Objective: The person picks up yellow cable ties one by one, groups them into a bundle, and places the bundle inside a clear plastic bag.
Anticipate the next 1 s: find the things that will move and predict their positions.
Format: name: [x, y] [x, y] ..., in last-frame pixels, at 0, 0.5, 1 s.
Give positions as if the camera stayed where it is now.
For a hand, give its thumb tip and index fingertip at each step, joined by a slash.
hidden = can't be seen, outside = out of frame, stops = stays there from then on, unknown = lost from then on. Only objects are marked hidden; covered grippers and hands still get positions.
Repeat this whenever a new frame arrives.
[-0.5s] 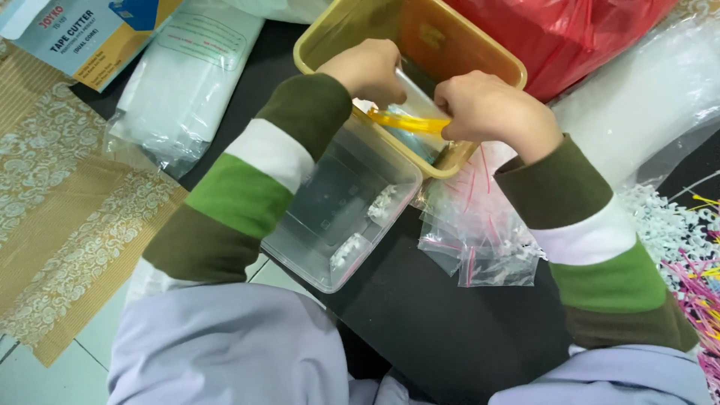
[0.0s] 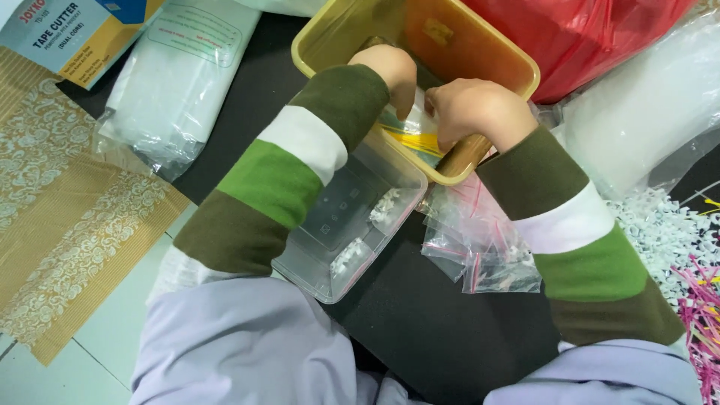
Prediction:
clear bag of yellow cable ties: [412, 129] [417, 128] [469, 183]
left hand: [400, 117]/[393, 97] [398, 88]/[400, 86] [495, 303]/[496, 298]
right hand: [448, 151]/[435, 116] [447, 130]/[445, 109] [541, 281]/[541, 262]

